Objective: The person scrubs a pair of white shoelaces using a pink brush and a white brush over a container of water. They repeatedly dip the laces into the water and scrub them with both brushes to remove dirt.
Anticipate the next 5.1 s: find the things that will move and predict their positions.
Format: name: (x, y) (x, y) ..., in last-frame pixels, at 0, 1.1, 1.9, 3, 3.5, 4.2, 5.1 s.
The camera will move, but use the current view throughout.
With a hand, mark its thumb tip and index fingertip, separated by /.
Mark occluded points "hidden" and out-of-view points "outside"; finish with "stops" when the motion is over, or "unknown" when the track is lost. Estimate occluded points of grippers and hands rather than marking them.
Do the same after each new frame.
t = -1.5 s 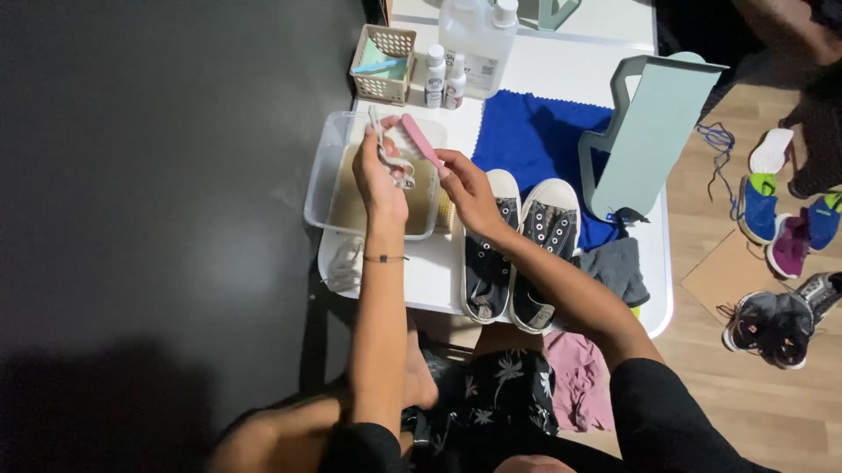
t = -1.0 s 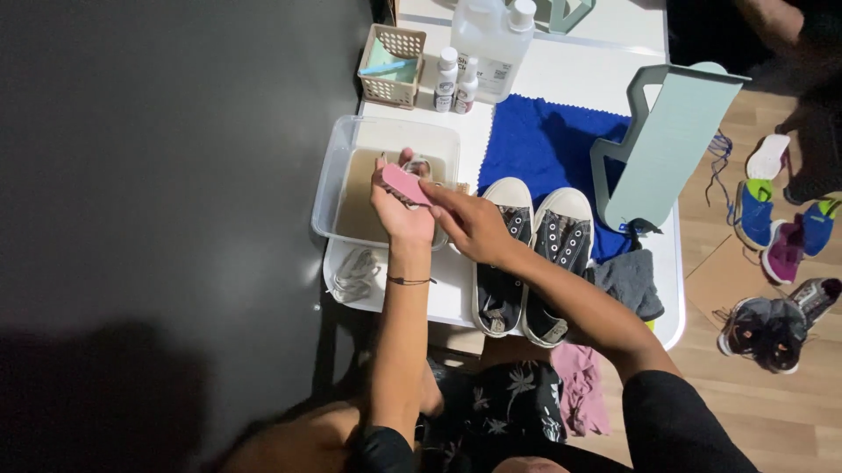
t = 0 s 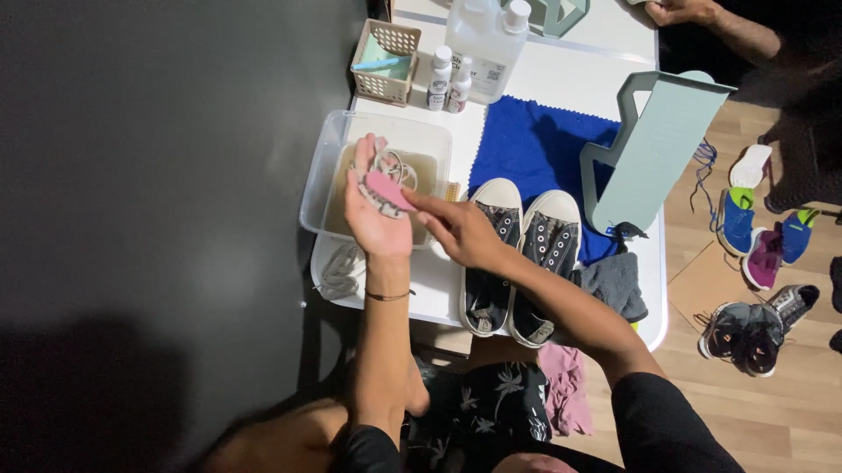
pink scrubbing brush: (392, 193) (417, 172) (404, 187) (424, 149) (384, 223) (391, 201) (390, 216)
white shoelace: (392, 175) (387, 195) (394, 202) (418, 187) (371, 203) (385, 190) (375, 194)
left hand: (349, 171)/(359, 137) (387, 193)/(385, 185) (400, 198)/(400, 179) (388, 181)/(401, 155) (326, 188)/(352, 154) (337, 190)/(364, 160) (317, 187)/(360, 149)
right hand: (422, 215)/(404, 195) (441, 196)/(425, 167) (428, 208)/(417, 180) (452, 185)/(437, 152) (418, 241)/(409, 236) (422, 224)/(406, 210) (422, 229)/(407, 221)

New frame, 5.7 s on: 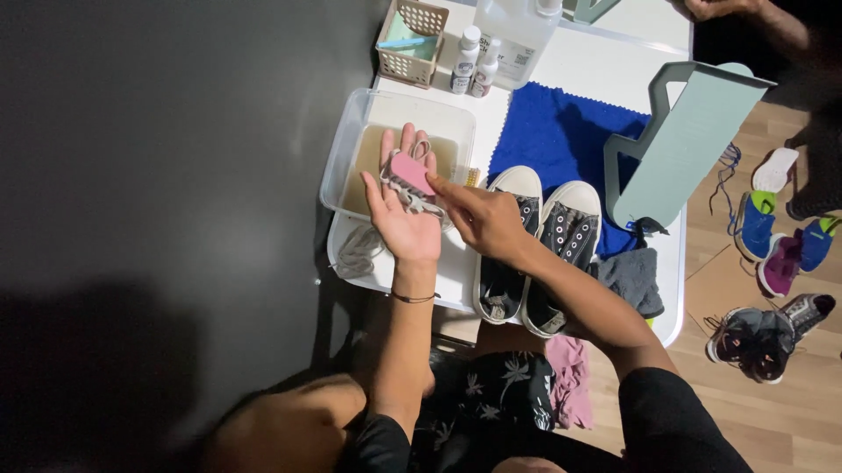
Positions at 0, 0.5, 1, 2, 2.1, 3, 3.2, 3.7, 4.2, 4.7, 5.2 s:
pink scrubbing brush: (413, 176) (462, 137) (469, 137) (427, 170) (434, 163) (426, 169) (438, 157) (398, 203) (430, 176) (417, 199) (446, 218)
white shoelace: (414, 193) (423, 188) (425, 188) (391, 184) (401, 186) (377, 177) (404, 187) (381, 176) (421, 202) (412, 214) (410, 206)
left hand: (362, 169)/(384, 130) (406, 166)/(415, 134) (416, 164)/(420, 150) (407, 172)/(403, 157) (416, 172)/(418, 164) (391, 154)/(390, 148) (371, 155)/(394, 146) (339, 161)/(367, 135) (376, 168)/(414, 158) (376, 170)/(397, 192) (410, 183)/(409, 182)
right hand: (448, 204)/(433, 181) (479, 170)/(472, 139) (482, 171)/(472, 149) (451, 198)/(441, 179) (454, 192)/(446, 173) (448, 196)/(440, 182) (460, 186)/(450, 169) (430, 223)/(419, 211) (457, 205)/(448, 171) (436, 220)/(437, 200) (454, 224)/(448, 208)

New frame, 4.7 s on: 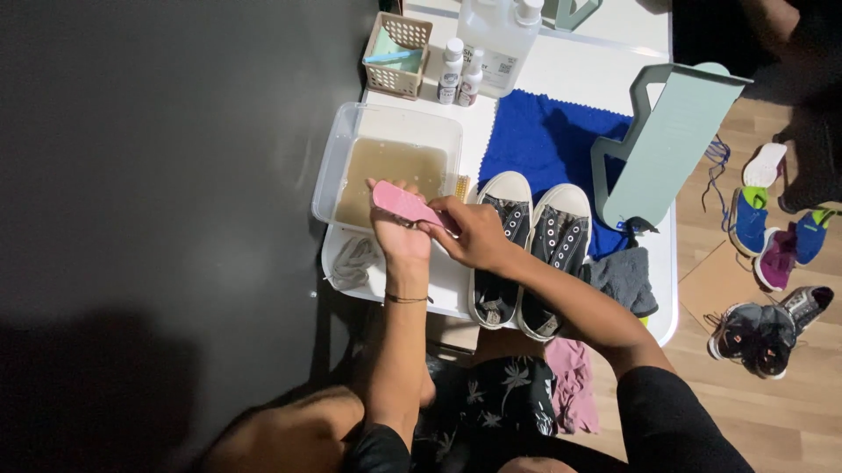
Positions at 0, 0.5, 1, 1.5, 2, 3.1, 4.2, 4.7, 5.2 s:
pink scrubbing brush: (408, 206) (437, 223) (436, 202) (434, 193) (429, 176) (415, 197) (415, 196) (408, 204) (421, 205)
white shoelace: (404, 221) (402, 213) (401, 200) (397, 197) hidden (401, 214) (382, 179) (406, 184) (397, 206)
left hand: (367, 179)/(388, 200) (401, 191)/(400, 190) (391, 183)/(385, 179) (356, 173)/(378, 168) (351, 168)/(369, 170) (363, 189)/(388, 190) (358, 175)/(383, 168) (391, 171)/(397, 158) (376, 171)/(390, 173)
right hand: (427, 225)/(428, 206) (445, 229)/(438, 214) (442, 217)/(436, 199) (441, 210)/(436, 191) (438, 206)/(431, 187) (443, 220)/(433, 193) (441, 214)/(431, 188) (430, 222)/(421, 184) (440, 223)/(429, 192)

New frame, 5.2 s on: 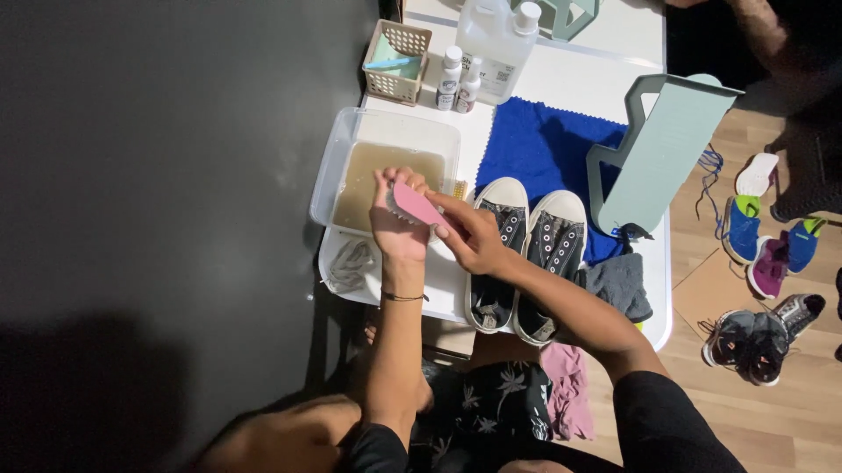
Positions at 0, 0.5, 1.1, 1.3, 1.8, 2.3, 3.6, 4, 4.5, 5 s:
pink scrubbing brush: (418, 206) (416, 207) (417, 202) (416, 203) (417, 200) (411, 172) (388, 212) (396, 199) stops
white shoelace: (395, 208) (391, 209) (390, 196) (391, 195) (394, 193) (396, 192) (374, 213) (397, 220) (390, 211) (404, 215)
left hand: (374, 173)/(388, 174) (365, 173)/(380, 205) (391, 164)/(398, 166) (373, 163)/(394, 187) (363, 163)/(385, 188) (373, 160)/(388, 154) (329, 180)/(358, 144) (360, 184)/(382, 150) (348, 169)/(379, 137) (353, 176)/(383, 141)
right hand: (437, 225)/(426, 193) (438, 224)/(425, 194) (437, 220)/(427, 191) (437, 220)/(425, 193) (436, 217)/(425, 189) (437, 205)/(425, 174) (422, 232)/(409, 225) (429, 226)/(417, 215) stops

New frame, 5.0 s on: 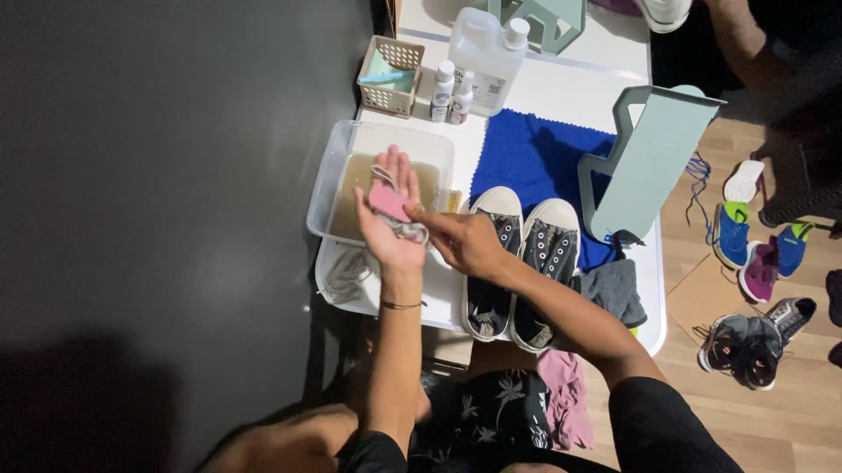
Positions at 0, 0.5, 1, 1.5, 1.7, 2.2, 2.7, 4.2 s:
pink scrubbing brush: (392, 205) (401, 212) (387, 224) (396, 200) (395, 206) (396, 205) (405, 190) (409, 184)
white shoelace: (401, 223) (391, 188) (360, 203) (400, 216) (378, 206) (377, 210) (403, 210) (406, 205)
left hand: (351, 185)/(379, 151) (362, 186)/(386, 173) (339, 187)/(350, 192) (368, 184)/(389, 166) (352, 180)/(365, 170) (346, 182)/(354, 196) (392, 186)/(403, 174) (374, 187)/(400, 162)
right hand: (428, 231)/(414, 216) (434, 234)/(418, 211) (423, 240)/(402, 223) (428, 228)/(411, 205) (430, 230)/(411, 210) (431, 230)/(415, 205) (428, 223)/(416, 195) (441, 219)/(423, 196)

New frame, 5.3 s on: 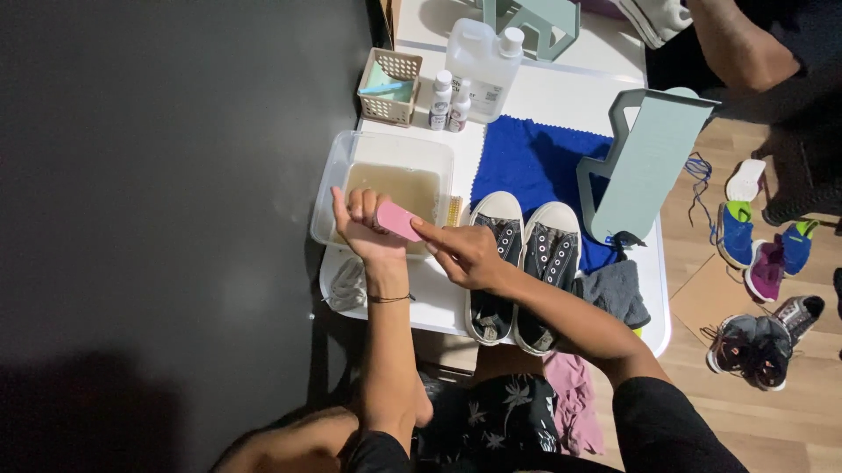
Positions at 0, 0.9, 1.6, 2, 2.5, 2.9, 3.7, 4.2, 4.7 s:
pink scrubbing brush: (399, 221) (400, 199) (401, 209) (401, 208) (398, 213) (393, 209) (395, 218) (394, 217) (398, 200)
white shoelace: hidden (399, 216) (395, 233) (392, 222) (392, 231) (389, 226) (389, 225) (386, 230) (401, 221)
left hand: (328, 192)/(353, 217) (375, 194)/(395, 168) (356, 199)/(373, 217) (379, 203)/(379, 194) (362, 204)/(381, 210) (361, 196)/(377, 174) (360, 196)/(374, 172) (361, 199)/(373, 173) (373, 205)/(387, 175)
right hand: (432, 242)/(412, 218) (426, 226)/(414, 201) (432, 233)/(417, 209) (433, 232)/(419, 209) (428, 235)/(412, 210) (422, 236)/(409, 211) (426, 240)/(408, 221) (424, 241)/(407, 221) (430, 228)/(412, 204)

